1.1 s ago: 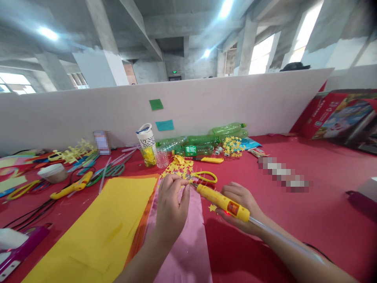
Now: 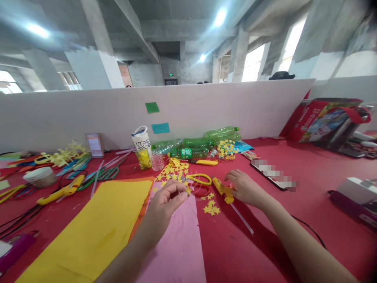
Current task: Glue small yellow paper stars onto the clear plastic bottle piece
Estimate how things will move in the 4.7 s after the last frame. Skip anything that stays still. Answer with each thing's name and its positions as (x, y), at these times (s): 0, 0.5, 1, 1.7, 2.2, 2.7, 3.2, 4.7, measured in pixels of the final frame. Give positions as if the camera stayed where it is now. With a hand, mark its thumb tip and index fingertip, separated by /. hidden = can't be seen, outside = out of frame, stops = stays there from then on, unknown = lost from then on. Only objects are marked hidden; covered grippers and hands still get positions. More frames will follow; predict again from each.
small yellow paper star: (188, 190) (185, 206) (168, 190) (184, 193) (190, 198) (190, 197) (190, 199) (181, 193)
left hand: (185, 191)/(188, 197) (181, 210)/(184, 212) (165, 190)/(169, 192) (182, 194)/(184, 194) (185, 197)/(188, 196) (186, 199)/(189, 197) (186, 199)/(189, 197) (178, 195)/(180, 196)
right hand: (232, 188)/(223, 184) (194, 203)/(184, 201) (202, 186)/(201, 190) (197, 195)/(196, 198) (195, 199)/(195, 201) (196, 198)/(195, 199) (197, 199)/(195, 199) (199, 191)/(194, 192)

